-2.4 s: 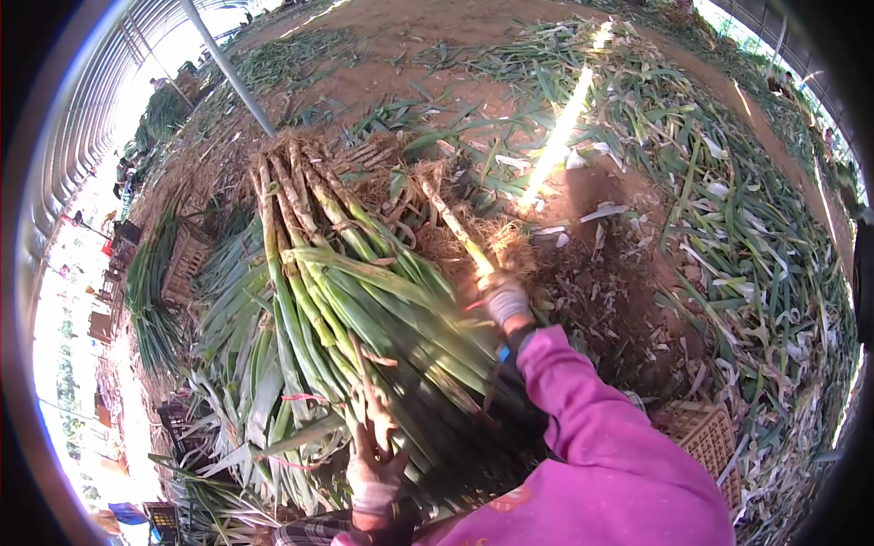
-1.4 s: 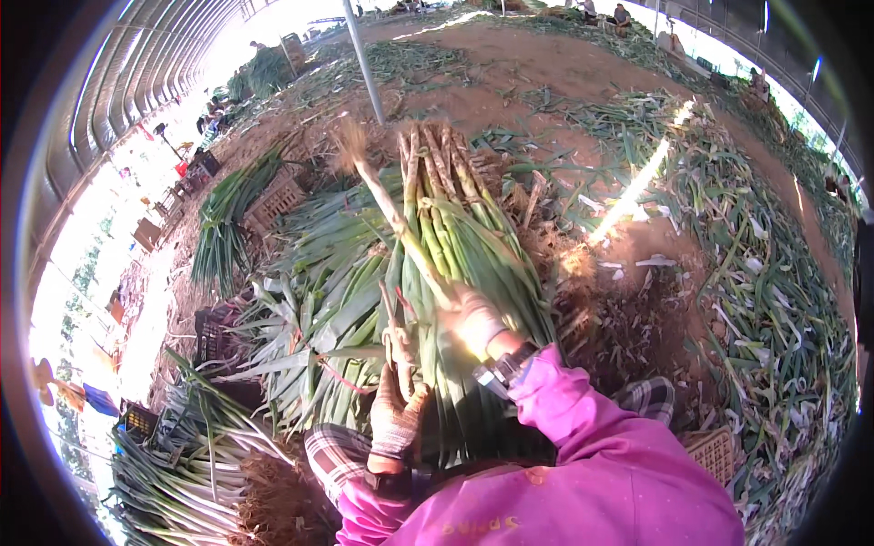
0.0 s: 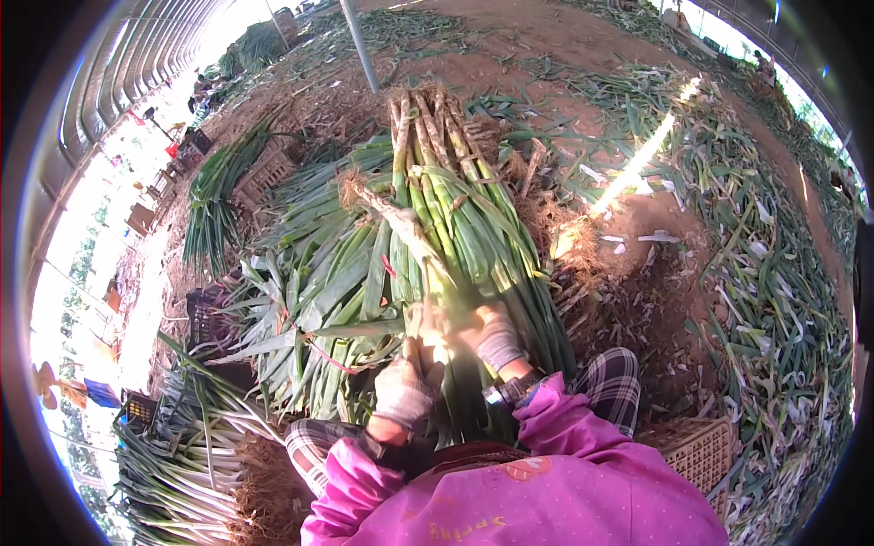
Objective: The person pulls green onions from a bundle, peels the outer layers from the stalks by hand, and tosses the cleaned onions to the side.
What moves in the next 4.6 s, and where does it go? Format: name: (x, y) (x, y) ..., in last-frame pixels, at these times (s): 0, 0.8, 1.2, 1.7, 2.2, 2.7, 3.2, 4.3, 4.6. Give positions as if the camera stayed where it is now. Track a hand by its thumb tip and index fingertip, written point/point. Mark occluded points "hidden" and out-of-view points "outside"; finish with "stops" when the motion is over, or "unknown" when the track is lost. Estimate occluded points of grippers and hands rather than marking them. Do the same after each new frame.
green onion bunch: (437, 273) (450, 317) (459, 330) (458, 327) (467, 316) (474, 188) (460, 174) (480, 260) (487, 264)
peeling tool with hose: (414, 334) (393, 305) (399, 298) (390, 288) (382, 288) (369, 258) (418, 228) (416, 240) (417, 193)
left hand: (436, 362)/(415, 343) (422, 334)/(395, 325) (415, 326)/(394, 321) (404, 309)/(390, 306) (381, 314)/(371, 298) (375, 288)/(360, 266) (423, 262)/(408, 241) (419, 272)/(404, 255) (422, 213)/(404, 208)
right hand: (461, 327)/(474, 312) (470, 376)/(484, 352) (477, 393)/(489, 371) (484, 391)/(491, 375) (494, 388)/(497, 376) (460, 211)/(469, 203) (455, 196)/(471, 185) (456, 299)/(462, 295) (470, 310)/(471, 293)

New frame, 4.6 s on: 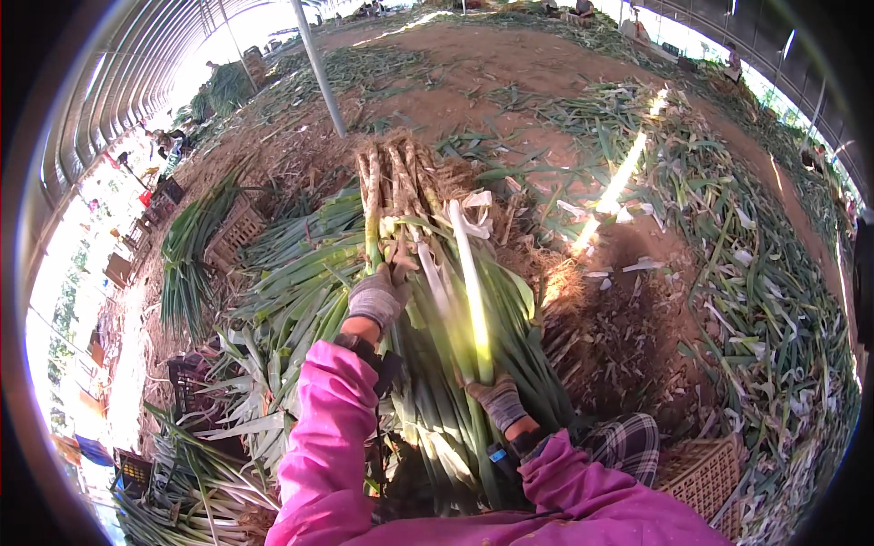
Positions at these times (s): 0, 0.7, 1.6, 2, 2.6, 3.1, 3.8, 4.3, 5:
green onion bunch: (479, 328) (499, 357) (491, 272) (478, 278) (505, 295) (501, 336) (589, 337) (480, 282) (505, 356)
peeling tool with hose: (400, 259) (417, 335) (454, 345) (459, 353) (457, 275) (441, 265) (453, 392) (362, 300) (384, 388)
left hand: (407, 282)/(388, 276) (424, 364)/(402, 338) (454, 381)/(431, 354) (440, 385)/(420, 370) (444, 312)/(423, 294) (446, 284)/(431, 271) (435, 431)/(419, 394) (377, 324)/(365, 300) (402, 427)/(384, 395)
right hand: (466, 377)/(466, 358) (507, 415)/(500, 398) (477, 314)/(479, 303) (467, 319)/(472, 310) (489, 336)/(476, 333) (488, 404)/(490, 385) (572, 393)/(562, 367) (469, 317)/(462, 307) (493, 392)/(485, 384)

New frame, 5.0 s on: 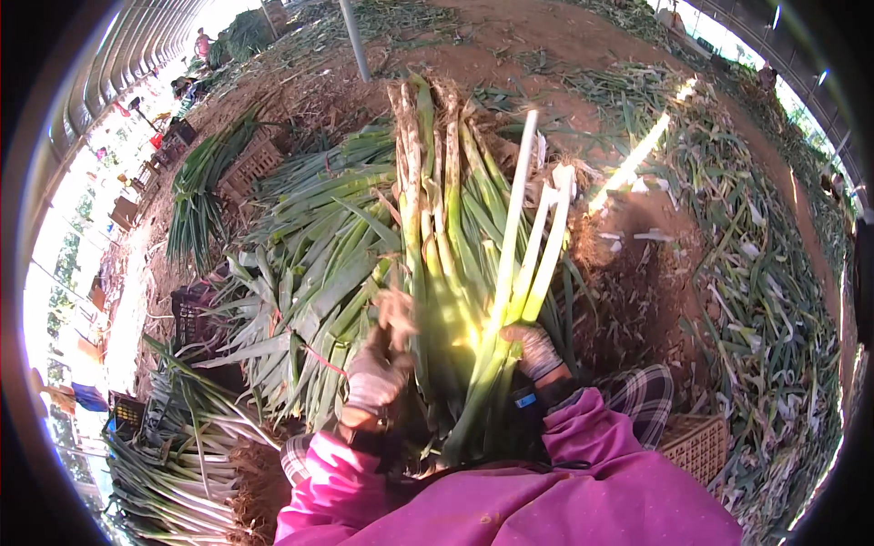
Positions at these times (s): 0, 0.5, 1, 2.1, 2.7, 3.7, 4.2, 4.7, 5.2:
green onion bunch: (516, 293) (480, 284) (480, 293) (511, 310) (525, 314) (560, 349) (533, 317) hidden hidden
peeling tool with hose: (396, 311) (423, 325) (425, 207) (387, 302) stops
left hand: (409, 356)/(393, 322) (420, 360)/(409, 327) (425, 218)/(406, 215) (475, 274)/(473, 269) (517, 384)/(517, 345) (550, 397)/(558, 360) (553, 358)/(539, 318) unknown
right hand: (502, 328)/(494, 321) (460, 318)/(459, 322) (458, 347)/(460, 345) (487, 389)/(487, 380) (547, 270)/(555, 212) (621, 232)/(602, 216) (602, 309)/(592, 255) (546, 234)/(544, 206) (507, 288)/(507, 283)

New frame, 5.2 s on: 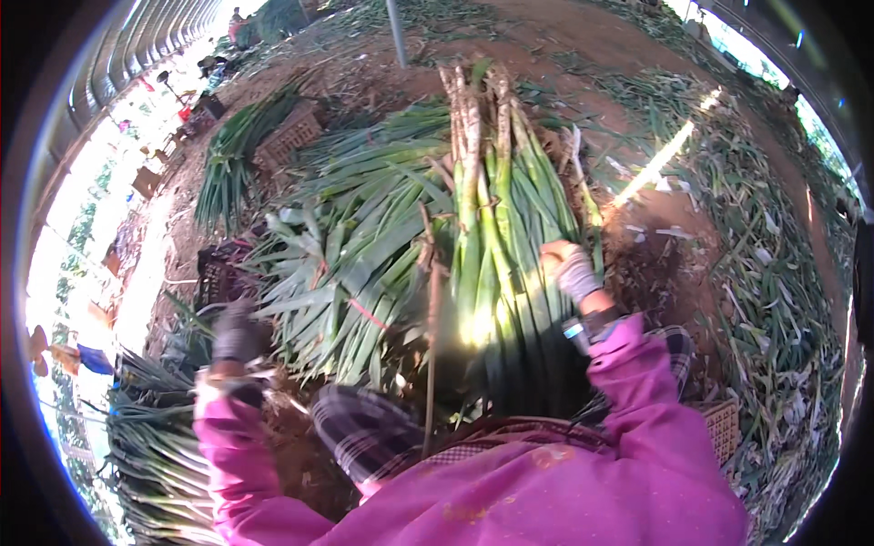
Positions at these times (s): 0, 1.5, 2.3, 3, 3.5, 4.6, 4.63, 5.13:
green onion bunch: hidden (507, 244) (517, 271) (530, 278) (523, 232) (477, 222) (472, 226) (466, 221)
peeling tool with hose: (429, 254) (518, 328) (473, 193) (498, 282) (427, 277) (422, 277) (416, 287) (433, 256)
left hand: (261, 326)/(250, 298) (500, 392)/(492, 345) (483, 218)/(480, 199) (504, 315)/(497, 285) (420, 325)/(409, 289) (395, 325)/(392, 287) (394, 333)/(393, 295) (421, 299)/(412, 260)
right hand: (542, 252)/(541, 249) (517, 274)/(530, 233) (527, 319)/(536, 290) (540, 331)/(531, 319) (498, 260)/(498, 252) (454, 254)/(469, 239) (452, 259)/(468, 246) (465, 267)/(473, 266)

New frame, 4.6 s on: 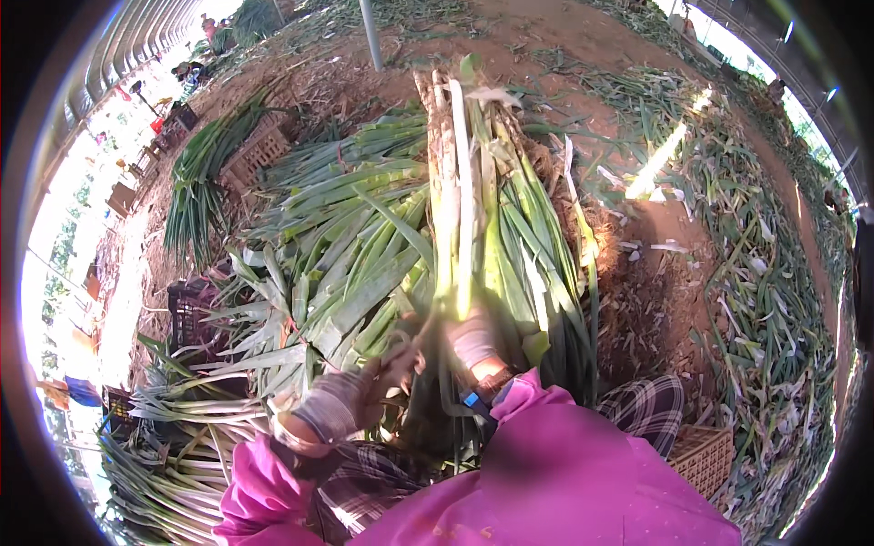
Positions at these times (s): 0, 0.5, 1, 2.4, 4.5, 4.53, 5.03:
green onion bunch: (464, 266) (458, 254) (521, 304) (651, 311) (558, 311) (561, 308) (552, 322)
peeling tool with hose: (403, 355) (421, 314) (456, 245) (458, 335) (489, 330) (489, 342) (453, 440)
left hand: (382, 398)/(378, 356) (409, 360)/(397, 316) (443, 291)/(435, 255) (467, 395)/(458, 354) (487, 372)/(477, 331) (483, 392)/(481, 346) (467, 472)/(463, 439)
right hand: (443, 304)/(460, 287) (458, 305)/(466, 302) (491, 351)/(499, 337) (632, 350)/(624, 331) (535, 359)/(530, 350) (538, 353)/(533, 344) (540, 359)/(540, 341)

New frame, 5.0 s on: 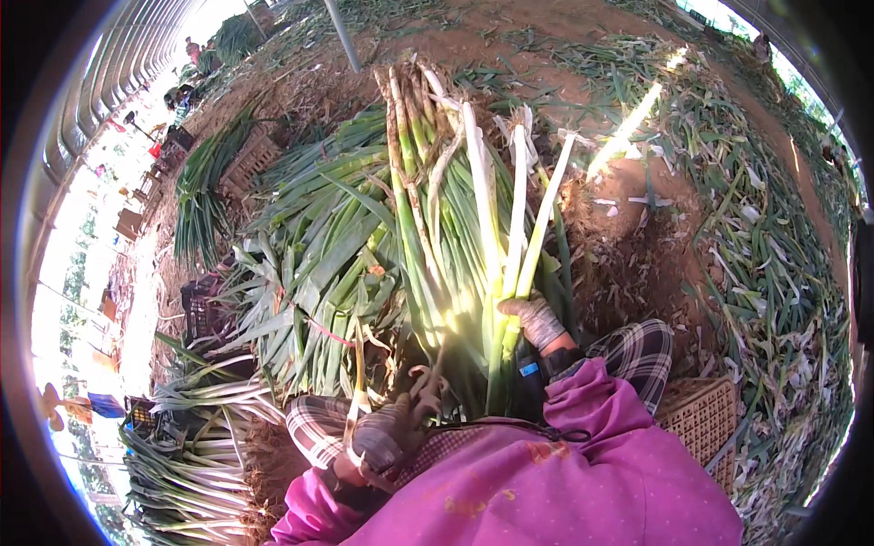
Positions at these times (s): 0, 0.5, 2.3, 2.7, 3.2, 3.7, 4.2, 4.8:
green onion bunch: (508, 266) (502, 272) (494, 256) (490, 265) (545, 258) (170, 333) hidden hidden
peeling tool with hose: (429, 389) (391, 263) hidden hidden (403, 262) stops
left hand: (433, 412)/(429, 381) (401, 301)/(379, 267) (430, 70)/(433, 65) (474, 82)/(459, 57) (384, 175)/(400, 144) (248, 223)/(258, 212) unknown
right hand: (500, 302)/(500, 287) (501, 329)/(497, 315) (547, 373)/(507, 369) (521, 395)/(495, 358) (540, 383)/(523, 361) (449, 379)/(427, 334) (480, 278)/(476, 222) (472, 275)/(470, 273)

